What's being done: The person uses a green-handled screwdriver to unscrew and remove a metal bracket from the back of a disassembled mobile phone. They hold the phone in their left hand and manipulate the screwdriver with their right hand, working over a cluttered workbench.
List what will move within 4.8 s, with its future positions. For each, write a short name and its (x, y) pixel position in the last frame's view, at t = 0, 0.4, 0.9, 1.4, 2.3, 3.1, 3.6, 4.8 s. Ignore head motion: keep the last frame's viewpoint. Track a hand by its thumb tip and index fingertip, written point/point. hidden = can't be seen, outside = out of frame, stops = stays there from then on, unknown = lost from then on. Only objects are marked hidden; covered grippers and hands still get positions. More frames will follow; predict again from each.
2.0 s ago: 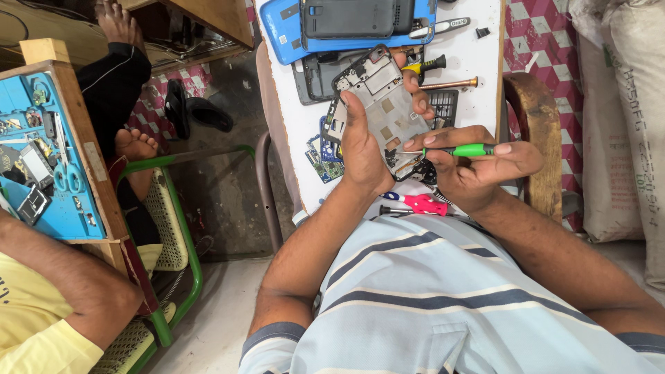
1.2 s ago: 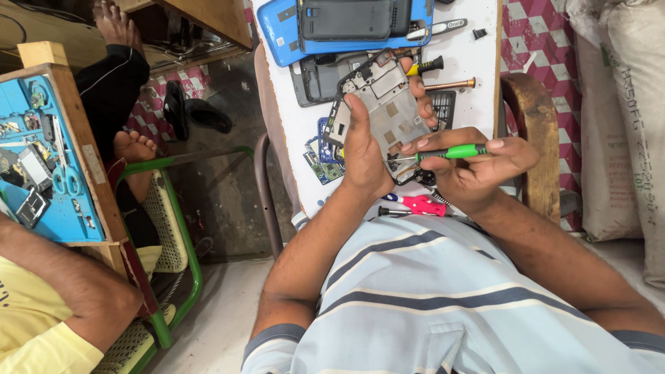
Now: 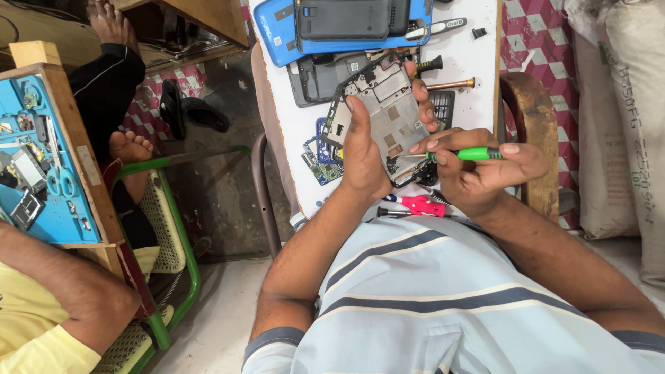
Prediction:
green-handled screwdriver: (465, 154) (465, 152) (466, 147) (464, 144) (463, 143) (461, 147) (471, 146) (475, 138)
left hand: (343, 98)/(411, 71) (345, 99)/(412, 73) (346, 96)/(414, 75) (350, 96)/(415, 72) (349, 94)/(413, 70) (352, 96)/(415, 72) (349, 94)/(415, 71) (364, 96)/(417, 73)
right hand: (436, 155)/(448, 141) (436, 150)/(444, 145) (436, 147)/(467, 132) (437, 142)/(484, 132) (435, 141)/(483, 131) (440, 153)/(485, 130) (452, 146)/(500, 130) (463, 142)/(511, 105)

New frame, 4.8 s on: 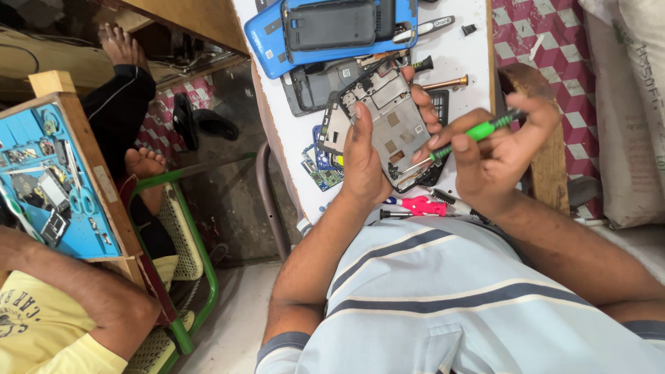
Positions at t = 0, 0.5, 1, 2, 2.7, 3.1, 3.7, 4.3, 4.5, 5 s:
green-handled screwdriver: (468, 138) (532, 120) (551, 115) (546, 89) (539, 108) (496, 106) (483, 206) (473, 233) (478, 248) (462, 259)
disassembled phone with silver metal frame: (391, 124) (394, 139) (412, 171) (403, 168) (479, 262) (424, 233) (420, 222) (417, 220) (416, 226) (420, 248)
left hand: (353, 104)/(407, 77) (404, 132)/(410, 90) (419, 159)/(443, 134) (403, 142)/(431, 121) (456, 248)/(483, 217) (474, 247)/(498, 213) (449, 250)/(451, 218) (440, 257)/(471, 232) (443, 249)/(464, 219) (455, 292)/(464, 262)
right hand: (455, 143)/(501, 103) (516, 123)/(585, 90) (534, 114)/(607, 79) (539, 77)/(604, 54) (524, 104)/(573, 70) (468, 133)/(465, 119) (428, 251)/(422, 239) (417, 263)/(432, 224) (421, 272)/(425, 257) (449, 277)/(413, 255)

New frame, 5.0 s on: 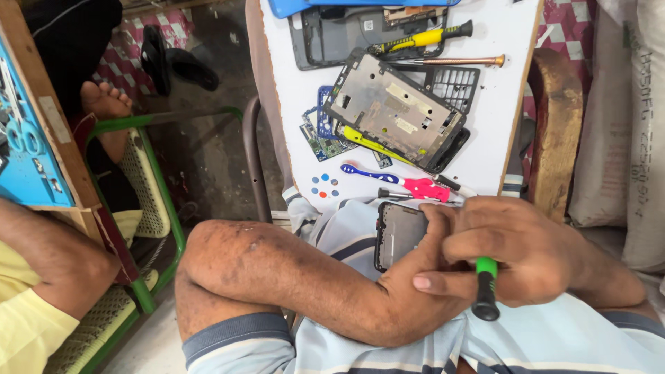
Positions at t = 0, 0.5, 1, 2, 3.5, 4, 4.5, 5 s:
green-handled screwdriver: (485, 266) (496, 269) (505, 262) (499, 253) (492, 249) (502, 231) (475, 222) (595, 122)
disassembled phone with silver metal frame: (426, 242) (416, 236) (418, 233) (422, 233) (423, 237) (424, 240) (425, 238) (455, 230)
left hand: (460, 291)/(470, 260) (447, 261)/(446, 217) (452, 265)/(445, 221) (452, 279)/(464, 240) (464, 279)/(485, 252) (467, 282)/(484, 256) (465, 280)/(482, 257) (488, 238)/(523, 206)
right hand: (466, 282)/(434, 258) (444, 279)/(451, 273) (454, 276)/(466, 267) (452, 301)/(439, 272) (456, 287)/(439, 260) (473, 265)/(445, 238) (463, 263)/(427, 235) (575, 140)/(584, 102)

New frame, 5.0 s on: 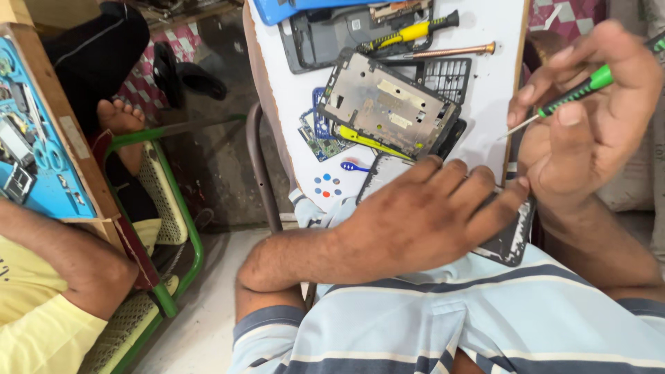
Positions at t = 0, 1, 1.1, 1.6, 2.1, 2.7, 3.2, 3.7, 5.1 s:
green-handled screwdriver: (588, 87) (588, 52) (576, 54) (587, 123) (528, 123) (536, 106) (514, 108) (499, 102) (501, 117)
disassembled phone with silver metal frame: (447, 208) (395, 118) (395, 118) (467, 127) (465, 107) (449, 121) (454, 113) (455, 98) (450, 105)
left hand: (480, 215)/(515, 179) (338, 91)/(410, 60) (339, 93)/(410, 64) (404, 84)/(489, 78) (402, 62)/(495, 54) (373, 73)/(489, 35) (402, 75)/(466, 52) (407, 53)/(471, 42) (397, 59)/(466, 55)
right hand: (567, 107)/(577, 67) (525, 74)/outside (520, 84)/outside (538, 134)/(591, 104) (494, 130)/(598, 84) (489, 113)/(631, 53) (474, 118)/(601, 61) (461, 118)/(570, 50) (466, 123)/(561, 93)

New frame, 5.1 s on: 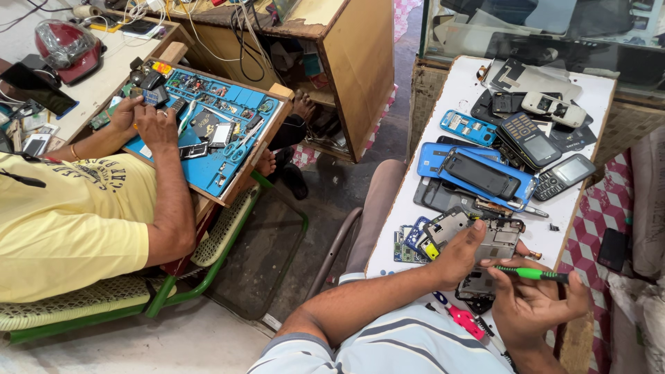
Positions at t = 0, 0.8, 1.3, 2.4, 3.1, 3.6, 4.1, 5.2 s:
green-handled screwdriver: (523, 272) (512, 271) (517, 265) (523, 259) (515, 270) (537, 290) (519, 267) hidden
disassembled phone with silver metal frame: (490, 259) (489, 255) (490, 255) (489, 255) (486, 250) (485, 252) (488, 251) (485, 245)
left hand: (479, 218)/(507, 241) (475, 218)/(504, 236) (474, 216)/(499, 237) (475, 216)/(501, 236) (468, 209)/(507, 241) (474, 212)/(515, 241) (473, 211)/(508, 228) (466, 201)/(510, 224)
right hand: (499, 270)/(558, 270) (488, 270)/(542, 263) (495, 268)/(558, 253) (498, 263)/(534, 247) (490, 270)/(505, 250) (537, 296)/(518, 271) (509, 269)/(521, 241) (478, 273)/(473, 250)

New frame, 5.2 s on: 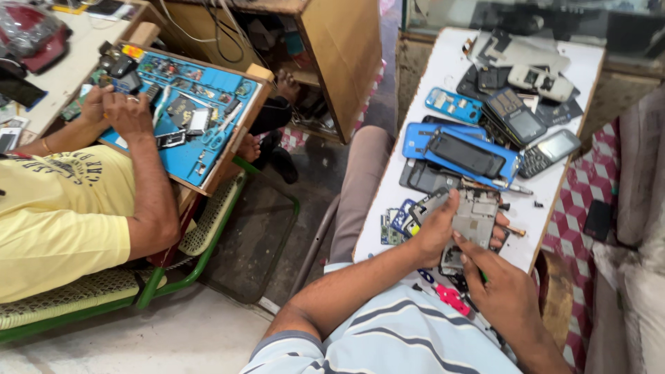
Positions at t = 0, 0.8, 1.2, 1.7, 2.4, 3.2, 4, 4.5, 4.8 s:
left hand: (450, 188)/(495, 209) (434, 192)/(490, 207) (433, 184)/(489, 198) (434, 187)/(487, 202) (437, 186)/(489, 212) (441, 186)/(490, 201) (438, 185)/(489, 201) stops
right hand: (462, 260)/(457, 238) (465, 289)/(458, 265) (457, 291)/(451, 268) (457, 292)/(448, 265) (462, 289)/(453, 264) (462, 289)/(454, 266) (459, 289)/(451, 261) (459, 286)/(452, 263) (457, 283)/(452, 259)

